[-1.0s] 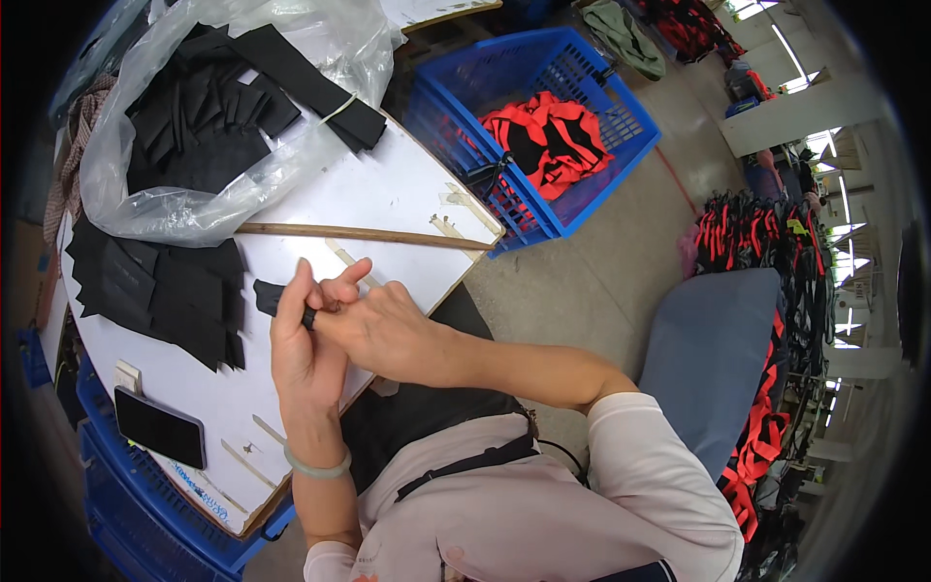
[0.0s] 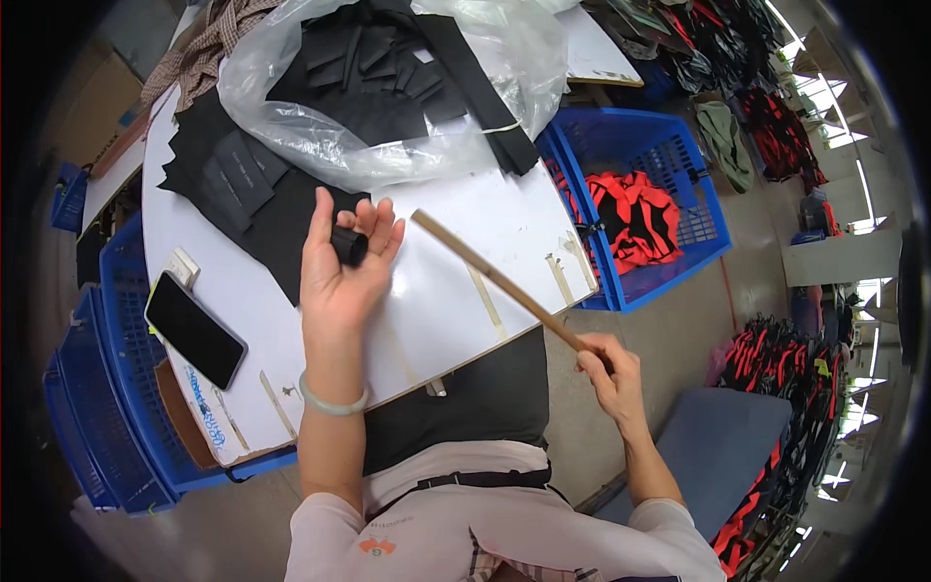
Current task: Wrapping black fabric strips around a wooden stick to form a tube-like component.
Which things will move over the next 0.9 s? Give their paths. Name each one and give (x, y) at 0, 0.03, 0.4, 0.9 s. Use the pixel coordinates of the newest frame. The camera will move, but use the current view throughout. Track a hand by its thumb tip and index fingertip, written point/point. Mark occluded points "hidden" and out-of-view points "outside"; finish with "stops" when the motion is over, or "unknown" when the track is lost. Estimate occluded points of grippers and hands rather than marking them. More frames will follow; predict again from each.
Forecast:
long wooden stick: (509, 288) (498, 295) (466, 311) (412, 312)
small black fabric tube: (346, 243) (351, 241) (352, 238) (311, 217)
left hand: (322, 191)/(339, 225) (326, 189)/(343, 222) (364, 199)/(377, 255) (325, 195)/(366, 244)
right hand: (576, 344)/(574, 331) (583, 357)/(579, 344) (533, 365)/(528, 341) (482, 395)/(469, 369)

